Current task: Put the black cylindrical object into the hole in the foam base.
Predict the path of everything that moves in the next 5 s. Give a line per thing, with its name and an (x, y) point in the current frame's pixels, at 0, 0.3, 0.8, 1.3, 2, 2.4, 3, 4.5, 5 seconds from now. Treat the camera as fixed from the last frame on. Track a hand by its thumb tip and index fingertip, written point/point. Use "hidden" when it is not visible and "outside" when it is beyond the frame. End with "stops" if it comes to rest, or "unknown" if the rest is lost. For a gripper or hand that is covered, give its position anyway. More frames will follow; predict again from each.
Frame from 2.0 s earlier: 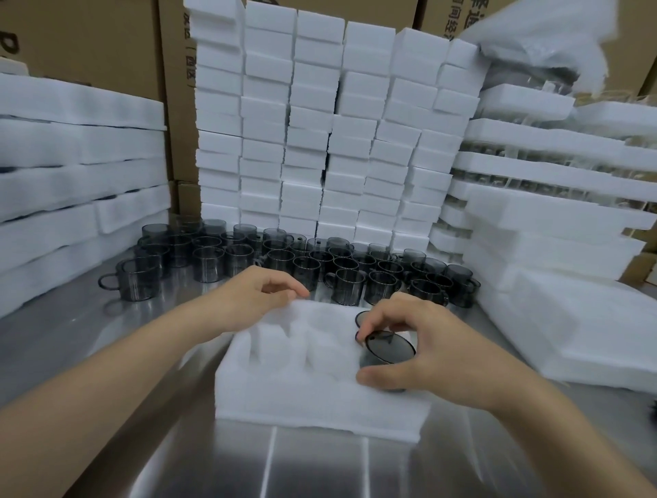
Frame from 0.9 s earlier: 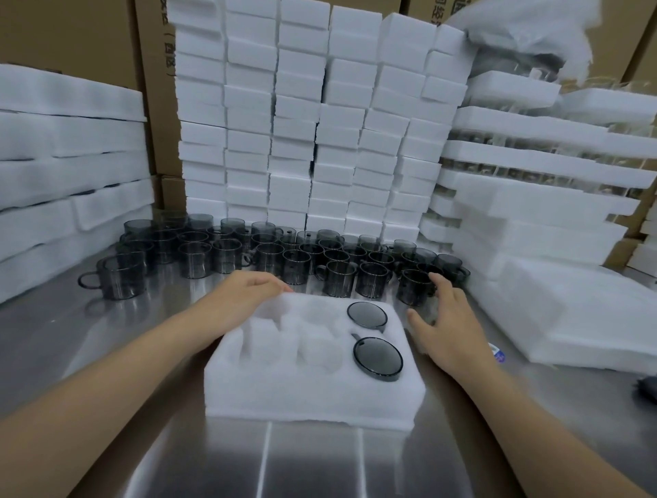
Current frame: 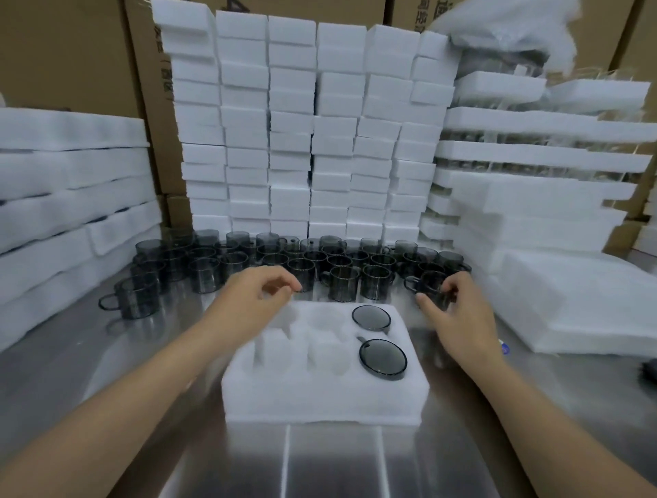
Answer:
smoky black glass mug: (433, 289) (406, 271) (326, 285) (325, 283) (333, 299) (341, 296) (337, 293) (348, 303) (345, 308)
left hand: (290, 286)/(302, 289) (340, 304)/(357, 272) (358, 308)/(347, 255) (350, 317)/(340, 276) (365, 319)/(340, 240) (354, 306)/(340, 233) (353, 288)/(335, 233) (324, 273)/(345, 267) (325, 270)/(349, 271)
right hand: (418, 297)/(442, 294) (375, 278)/(408, 234) (340, 301)/(351, 266) (346, 312)/(356, 284) (344, 317)/(357, 265) (351, 305)/(365, 254) (349, 314)/(366, 251) (375, 287)/(347, 301) (354, 304)/(346, 301)

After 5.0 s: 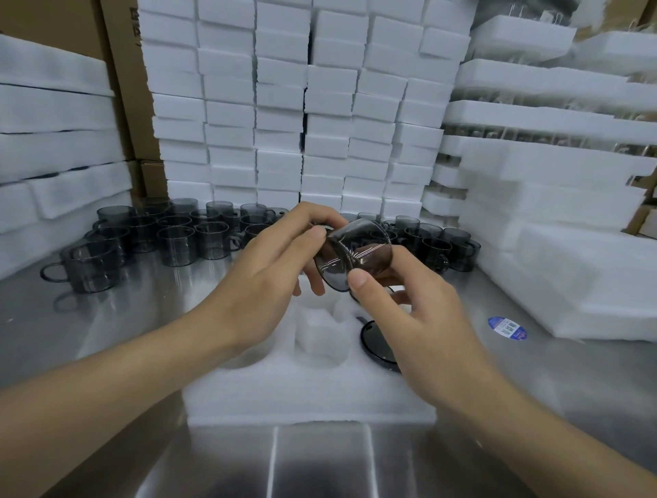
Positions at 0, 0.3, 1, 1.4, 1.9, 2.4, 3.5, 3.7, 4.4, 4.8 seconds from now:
smoky black glass mug: (353, 254) (348, 262) (341, 270) (344, 272) (353, 261) (356, 268) (351, 265) (366, 278) (366, 279) (358, 276)
left hand: (318, 230)/(349, 233) (321, 229)/(347, 241) (315, 231)/(345, 252) (321, 231)/(350, 256) (342, 253)/(361, 227) (372, 309)/(359, 229) (328, 227)/(352, 256) (333, 278)/(352, 269) (346, 273)/(372, 256) (338, 266)/(366, 272)
right hand: (356, 272)/(345, 270) (349, 276)/(341, 277) (339, 295)/(336, 286) (345, 284)/(338, 279) (340, 300)/(372, 226) (359, 309)/(365, 239) (337, 298)/(361, 244) (338, 303)/(365, 225) (343, 307)/(361, 227) (337, 310)/(357, 232)

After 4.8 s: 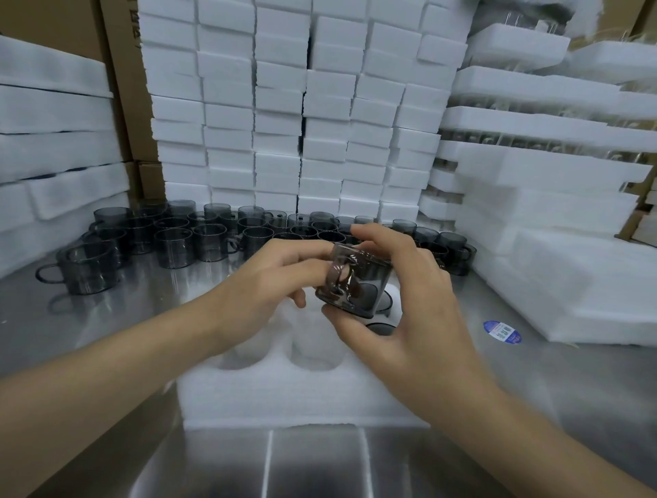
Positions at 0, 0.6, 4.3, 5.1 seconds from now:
smoky black glass mug: (354, 280) (348, 277) hidden (295, 279)
left hand: (335, 270)/(362, 276) (321, 255)/(342, 269) unknown
right hand: (333, 314)/(354, 236) (327, 306)/(344, 270) unknown

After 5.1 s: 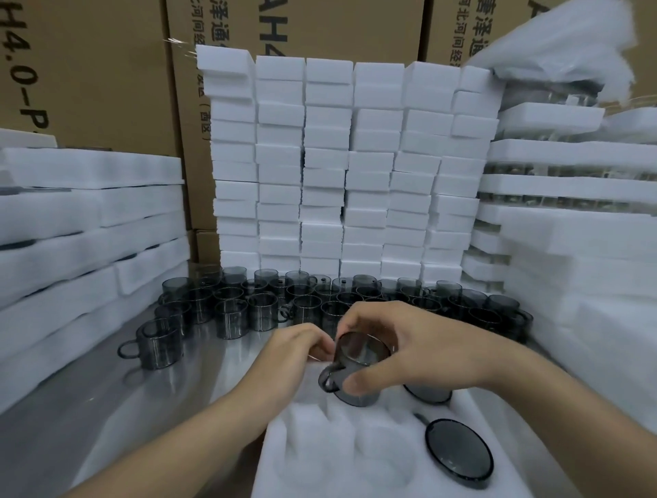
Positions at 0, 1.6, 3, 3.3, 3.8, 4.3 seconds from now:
smoky black glass mug: (358, 369) (382, 451) stops
left hand: (314, 339)/(334, 356) (325, 352)/(337, 356) (320, 286)/(358, 293) (347, 296)/(340, 293) (364, 310)/(340, 274) (347, 302)/(327, 276)
right hand: (339, 385)/(342, 349) (322, 329)/(309, 300) (340, 322)/(338, 299) (345, 332)/(338, 297) (343, 343)/(339, 294) (345, 313)/(366, 274)

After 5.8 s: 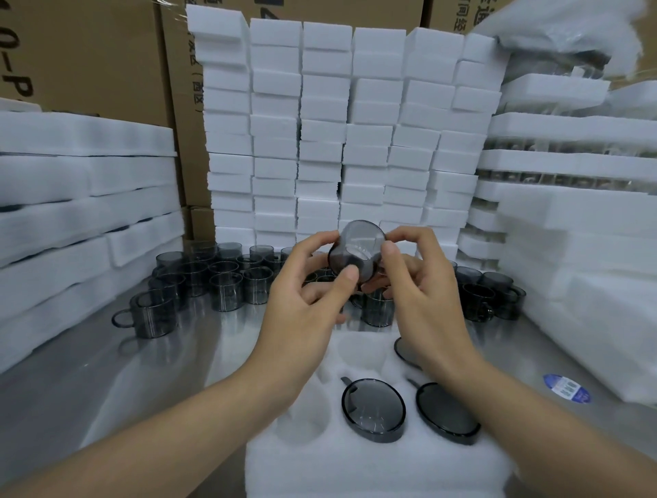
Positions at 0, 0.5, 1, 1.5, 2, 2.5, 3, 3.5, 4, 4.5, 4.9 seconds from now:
smoky black glass mug: (357, 249) (347, 256) (333, 273) (330, 298) (326, 332) (328, 336) (328, 338) (328, 336) (329, 336) (327, 337) (334, 333)
left hand: (353, 269)/(342, 232) (319, 255)/(332, 230) (318, 255)/(320, 260) (315, 260)/(328, 271) (318, 265)/(334, 277) (331, 279)/(344, 294) (332, 287)/(338, 304) (332, 289)/(338, 305) (333, 290)/(338, 308) (328, 280)/(340, 290) (316, 263)/(334, 284)
right hand: (384, 243)/(382, 243) (368, 252)/(351, 258) (324, 300)/(338, 259) (327, 321)/(345, 303) (314, 334)/(336, 326) (315, 342)/(341, 334) (316, 341)/(336, 334) (313, 339)/(335, 335) (311, 339)/(346, 335) (324, 336)/(349, 337) (329, 330)/(359, 336)

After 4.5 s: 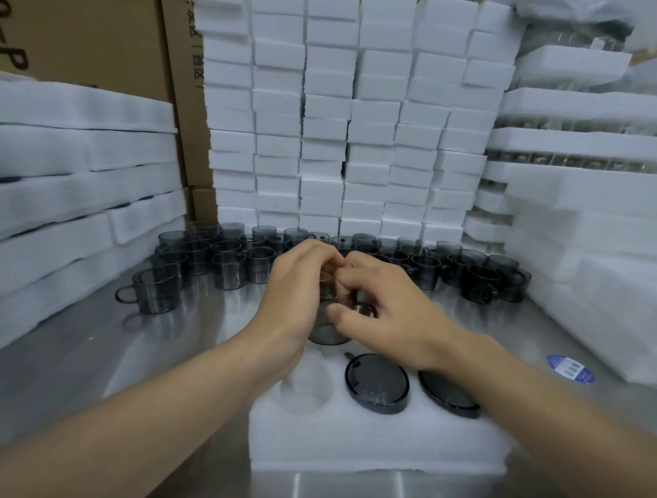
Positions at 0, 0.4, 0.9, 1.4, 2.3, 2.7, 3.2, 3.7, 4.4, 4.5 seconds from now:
smoky black glass mug: (332, 313) (338, 309) (358, 299) (345, 300) (364, 315) (363, 316) (360, 323) (363, 319) hidden hidden
left hand: (332, 256)/(345, 266) (321, 239)/(339, 261) (307, 233)/(338, 260) (313, 231)/(345, 259) (325, 227)/(357, 263) (309, 229)/(334, 245) (295, 227)/(308, 230) (304, 238)/(325, 240) (302, 228)/(314, 233) (292, 229)/(306, 229)
right hand: (328, 311)/(353, 313) (333, 305)/(363, 312) (355, 272)/(381, 301) (339, 294)/(368, 302) (340, 313)/(396, 306) (327, 292)/(355, 281) (320, 274)/(304, 246) (365, 334)/(346, 305) (311, 299)/(307, 291) (311, 316)/(308, 294)

